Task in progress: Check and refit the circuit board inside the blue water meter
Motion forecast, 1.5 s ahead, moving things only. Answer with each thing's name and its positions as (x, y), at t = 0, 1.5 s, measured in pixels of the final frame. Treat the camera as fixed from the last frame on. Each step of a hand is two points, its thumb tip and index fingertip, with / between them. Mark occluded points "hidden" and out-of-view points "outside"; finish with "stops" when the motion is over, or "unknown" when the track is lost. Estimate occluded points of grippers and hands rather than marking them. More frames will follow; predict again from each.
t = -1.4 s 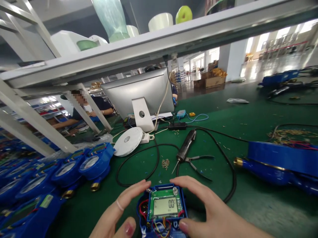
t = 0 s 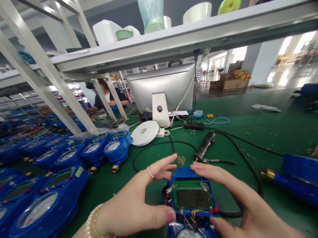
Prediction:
green LCD circuit board in blue plastic tray: (192, 197) (176, 193)
left hand: (175, 218)/(171, 158) (174, 192)/(165, 171)
right hand: (208, 213)/(201, 173) (198, 190)/(196, 199)

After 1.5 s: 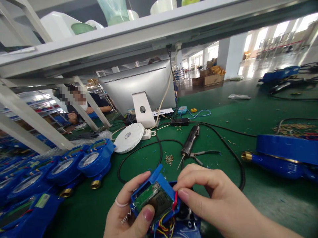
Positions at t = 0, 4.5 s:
green LCD circuit board in blue plastic tray: (155, 200) (167, 189)
left hand: (153, 200)/(145, 176) (154, 231)/(151, 219)
right hand: (178, 191)/(177, 201) (179, 189)/(180, 188)

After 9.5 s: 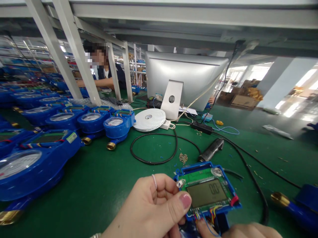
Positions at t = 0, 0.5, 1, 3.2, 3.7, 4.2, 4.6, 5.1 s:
green LCD circuit board in blue plastic tray: (205, 192) (210, 198) (212, 200) (206, 195) (209, 198) (218, 214) (220, 215) (218, 217)
left hand: (197, 192)/(182, 203) (204, 197)/(181, 209) (208, 205)/(184, 209) (203, 203)/(186, 212) (206, 204)/(186, 211) (207, 212)/(187, 218) (208, 210)/(189, 216) outside/(215, 199)

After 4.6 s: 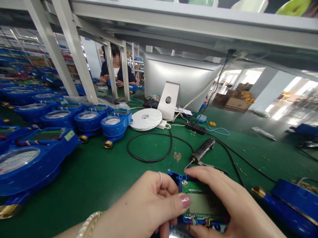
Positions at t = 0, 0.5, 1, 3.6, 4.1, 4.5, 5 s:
green LCD circuit board in blue plastic tray: (204, 202) (202, 203) (203, 208) (205, 211) (192, 192) (187, 186) (192, 187)
left hand: (194, 197)/(179, 204) (202, 234)/(201, 189) (197, 236)/(195, 195) (190, 225)/(192, 186) (185, 214)/(180, 173) (186, 199)/(172, 167) (191, 202)/(173, 168)
right hand: (199, 210)/(189, 175) (199, 210)/(188, 173) (203, 235)/(204, 207) unknown

